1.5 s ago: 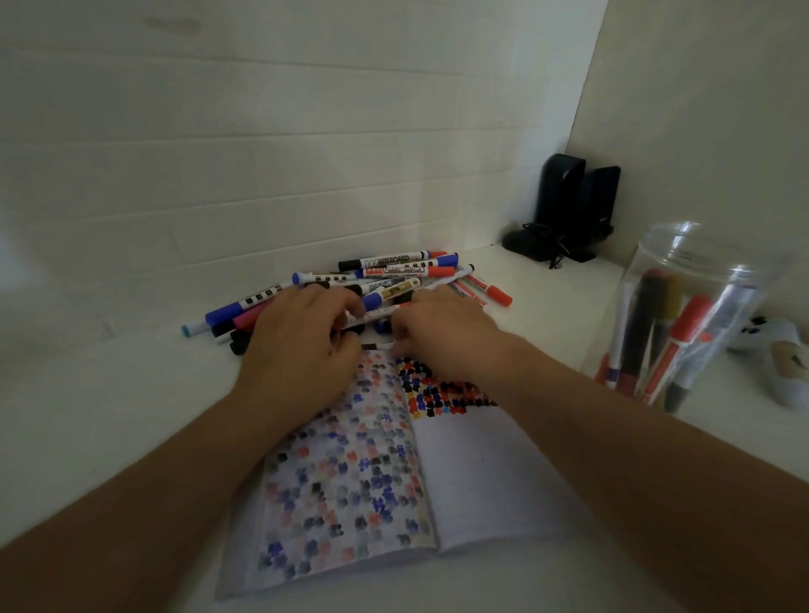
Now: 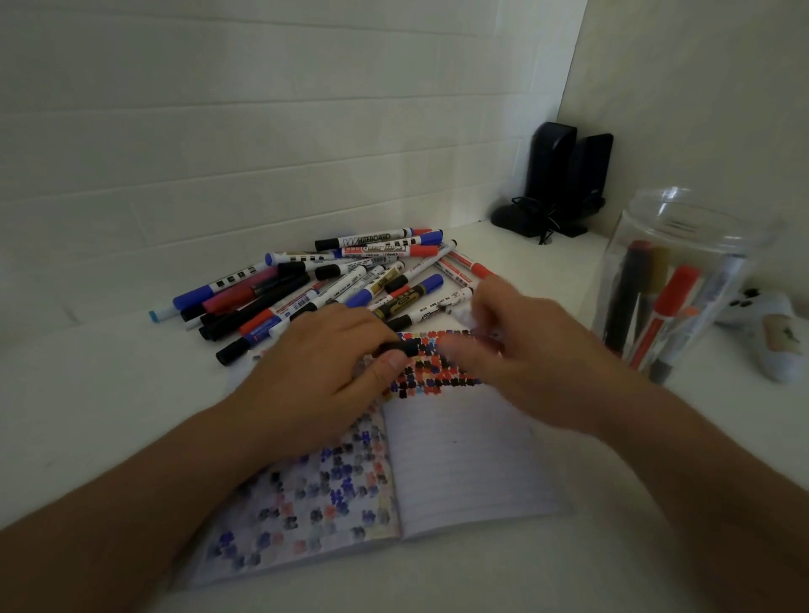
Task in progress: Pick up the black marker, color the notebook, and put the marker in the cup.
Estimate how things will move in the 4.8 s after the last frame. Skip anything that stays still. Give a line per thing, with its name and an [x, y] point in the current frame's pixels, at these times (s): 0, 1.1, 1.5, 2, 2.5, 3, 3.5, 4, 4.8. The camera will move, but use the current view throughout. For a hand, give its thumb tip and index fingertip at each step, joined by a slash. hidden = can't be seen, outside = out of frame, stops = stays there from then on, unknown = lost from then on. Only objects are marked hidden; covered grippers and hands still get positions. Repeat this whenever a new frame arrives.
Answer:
white whiteboard marker with black cap: [465, 313] [515, 330] [513, 334] [518, 330] [515, 331] [515, 331] [539, 310] [504, 327] [466, 339]
left hand: [402, 346]/[407, 354] [402, 362]/[408, 381] [400, 363]/[406, 380] [399, 363]/[408, 378] [399, 363]/[408, 379] [399, 363]/[406, 378] [398, 362]/[416, 353] [406, 352]/[423, 353] [404, 356]/[394, 367]
right hand: [433, 337]/[470, 332] [448, 338]/[487, 357] [457, 347]/[490, 359] [464, 347]/[493, 356] [464, 350]/[494, 357] [464, 348]/[493, 354] [469, 306]/[494, 326] [448, 336]/[456, 340] [465, 311]/[435, 332]

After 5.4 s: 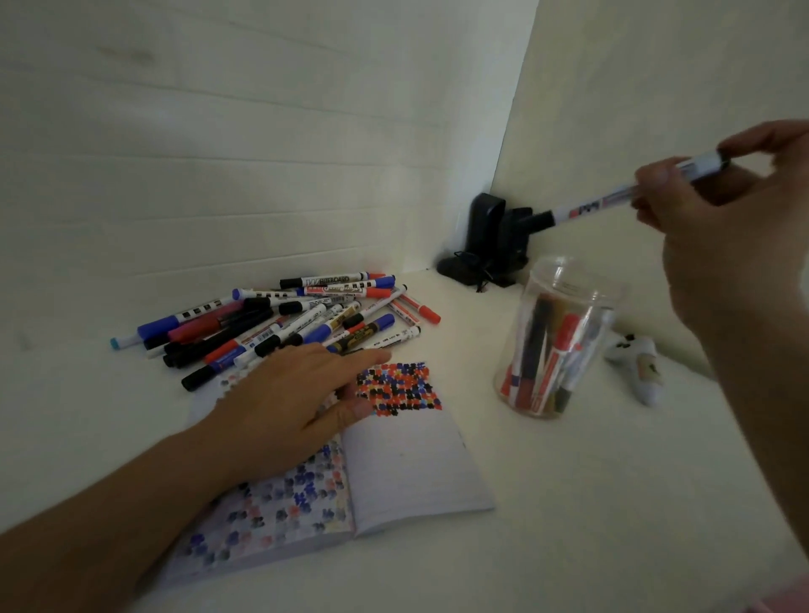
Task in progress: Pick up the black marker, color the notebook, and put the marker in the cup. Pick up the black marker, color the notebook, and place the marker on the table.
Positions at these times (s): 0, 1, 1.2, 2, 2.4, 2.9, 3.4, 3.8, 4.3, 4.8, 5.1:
white whiteboard marker with black cap: [619, 196] [545, 349] [533, 348] stops
all-black marker: [217, 344] [217, 344] [217, 344] [241, 320] [241, 314] [390, 332] [402, 343] [454, 336] [449, 365] stops
left hand: [370, 395]/[392, 343] [367, 408]/[379, 394] [364, 400]/[375, 391] [222, 334]/[215, 331] [223, 321]/[211, 323] [356, 359]/[377, 359] [369, 372]/[392, 336] [378, 425]/[378, 396] [377, 435]/[377, 401] stops
right hand: [647, 165]/[735, 145] [540, 257]/[557, 296] [510, 265]/[515, 263] [378, 359]/[371, 352] [378, 358]/[372, 355] [363, 335]/[344, 320] [379, 341]/[350, 327] [405, 367]/[419, 360] [405, 381]/[423, 386] [403, 388]/[423, 390] [402, 390]/[423, 392]

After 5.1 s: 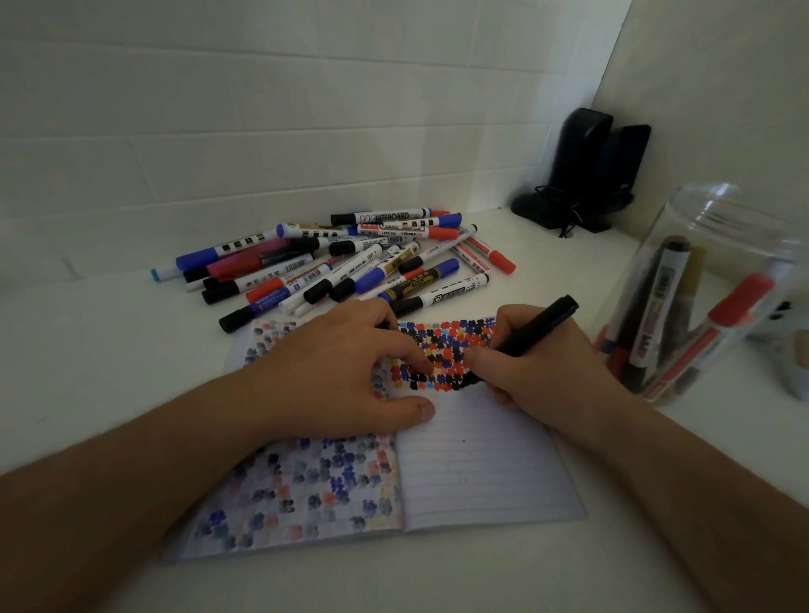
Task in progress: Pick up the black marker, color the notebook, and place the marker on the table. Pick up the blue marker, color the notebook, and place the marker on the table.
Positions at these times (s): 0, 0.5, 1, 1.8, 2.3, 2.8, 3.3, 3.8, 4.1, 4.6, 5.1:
all-black marker: [527, 335] [526, 335] [527, 332] [497, 318] [463, 320] [454, 328] [178, 267] outside outside stops
blue and white marker with black cap: [269, 301] [269, 301] [269, 301] [269, 301] [269, 301] [269, 301] [269, 301] [269, 301] [269, 301] [246, 244] [528, 310]
left hand: [435, 409]/[437, 366] [435, 410]/[437, 365] [436, 409]/[436, 366] [414, 345]/[413, 325] [417, 336]/[419, 325] [437, 346]/[429, 335] [160, 293]/[167, 267] outside [180, 302]/[190, 296] [193, 266]/[206, 260] [471, 318]/[467, 321]
right hand: [468, 354]/[493, 359] [466, 348]/[492, 356] [470, 350]/[493, 353] [511, 312]/[467, 313] [479, 315]/[466, 309] [448, 322]/[439, 315] [372, 437]/[364, 391] [377, 423]/[369, 390] [383, 414]/[367, 379] [413, 385]/[386, 358] [469, 300]/[475, 303]

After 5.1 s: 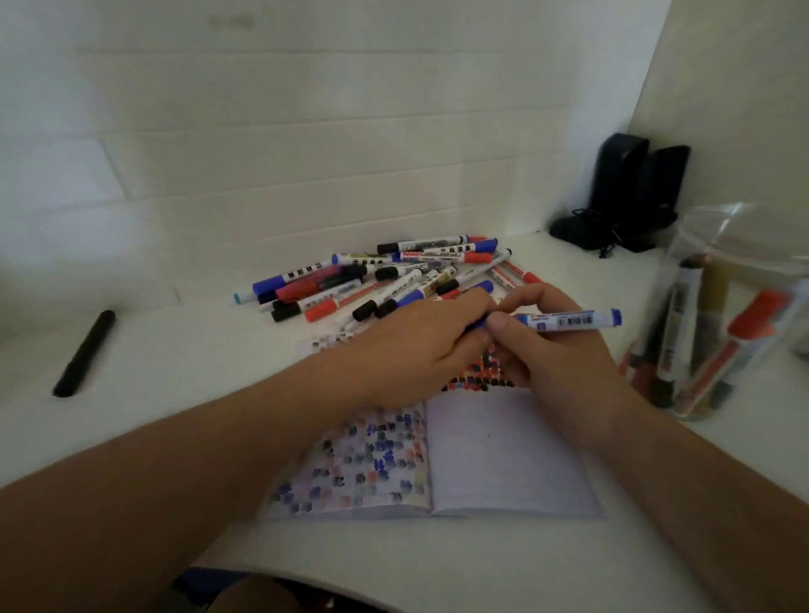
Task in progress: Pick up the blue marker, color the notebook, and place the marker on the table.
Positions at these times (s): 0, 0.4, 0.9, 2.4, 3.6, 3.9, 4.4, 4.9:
blue and white marker with black cap: [544, 322] [528, 321] [571, 321] [550, 332] [571, 318] [559, 316] [545, 315] [513, 321]
left hand: [492, 329]/[490, 333] [491, 332]/[491, 333] [473, 393]/[468, 360] [480, 402]/[469, 373] [456, 339]/[458, 323] [464, 337]/[473, 313] [467, 339]/[464, 320] [470, 347]/[465, 329]
right hand: [490, 314]/[496, 317] [502, 308]/[512, 323] [503, 349]/[523, 348] [497, 356]/[519, 363] [503, 322]/[525, 334] [524, 312]/[515, 312] [544, 303]/[520, 314] [514, 301]/[502, 319]

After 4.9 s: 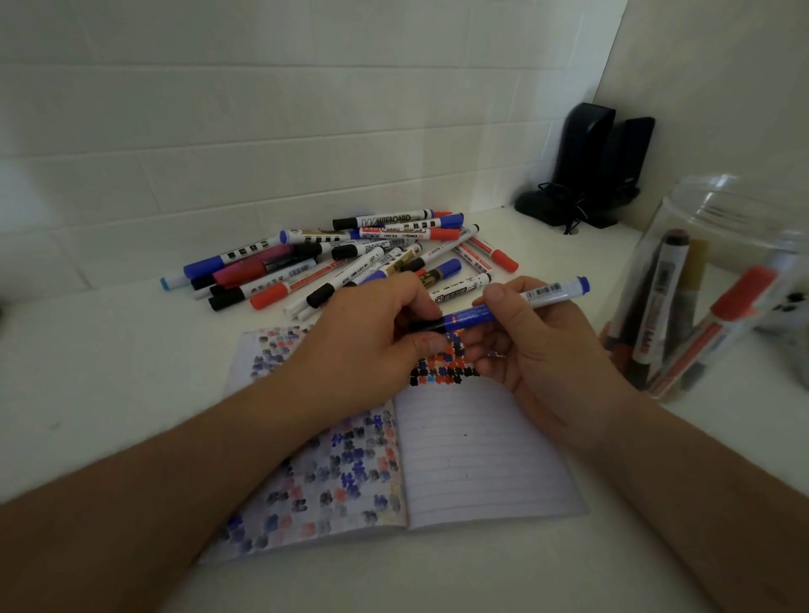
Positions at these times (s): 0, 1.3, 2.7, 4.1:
blue and white marker with black cap: [496, 310] [10, 322] outside outside
gold-labelled white marker with blue cap: [230, 258] [230, 258] [498, 293] [547, 327]
left hand: [442, 336]/[436, 317] [4, 375]/outside [454, 314]/[465, 305] [438, 365]/[461, 336]
right hand: [491, 285]/[478, 304] [319, 431]/[320, 380] [447, 270]/[448, 280] [481, 340]/[490, 347]

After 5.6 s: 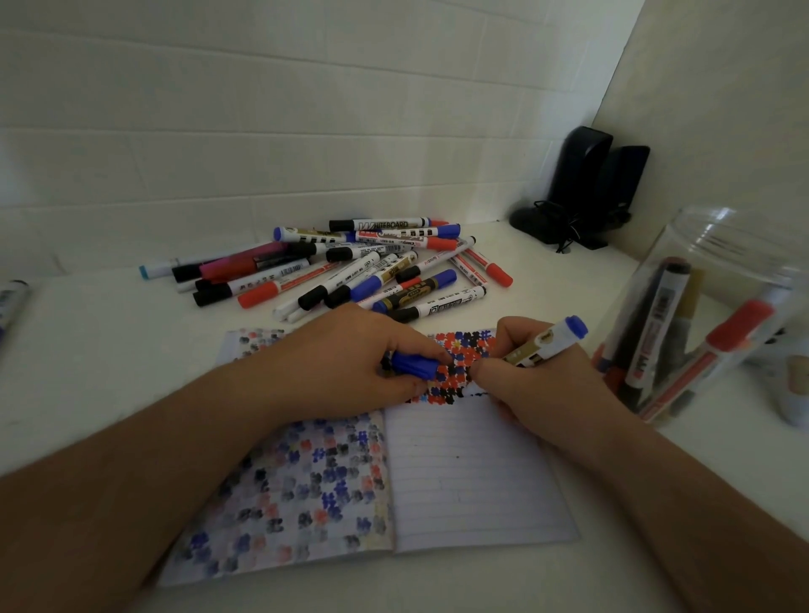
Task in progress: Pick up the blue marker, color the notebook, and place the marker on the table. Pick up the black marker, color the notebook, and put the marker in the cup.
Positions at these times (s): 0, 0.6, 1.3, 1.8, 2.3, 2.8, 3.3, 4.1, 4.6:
gold-labelled white marker with blue cap: [531, 351] [531, 353] [549, 337] [511, 306] [462, 269] [144, 228] outside [24, 336] [24, 336]
slim white marker with black cap: [339, 279] [339, 279] [339, 279] [339, 279] [339, 279] [339, 279] [339, 279] [394, 214] [490, 298]
left hand: [433, 377]/[464, 343] [432, 377]/[463, 343] [440, 364]/[462, 328] [449, 329]/[466, 311] [427, 295]/[431, 293] [159, 280]/[148, 279] [51, 340]/[38, 338] [360, 236]/[361, 240] [452, 316]/[444, 318]
right hand: [471, 366]/[495, 371] [471, 363]/[498, 369] [481, 335]/[501, 345] [464, 318]/[470, 313] [434, 271]/[423, 278] [332, 391]/[325, 370] [318, 419]/[318, 393] [414, 292]/[403, 304] [445, 287]/[453, 302]

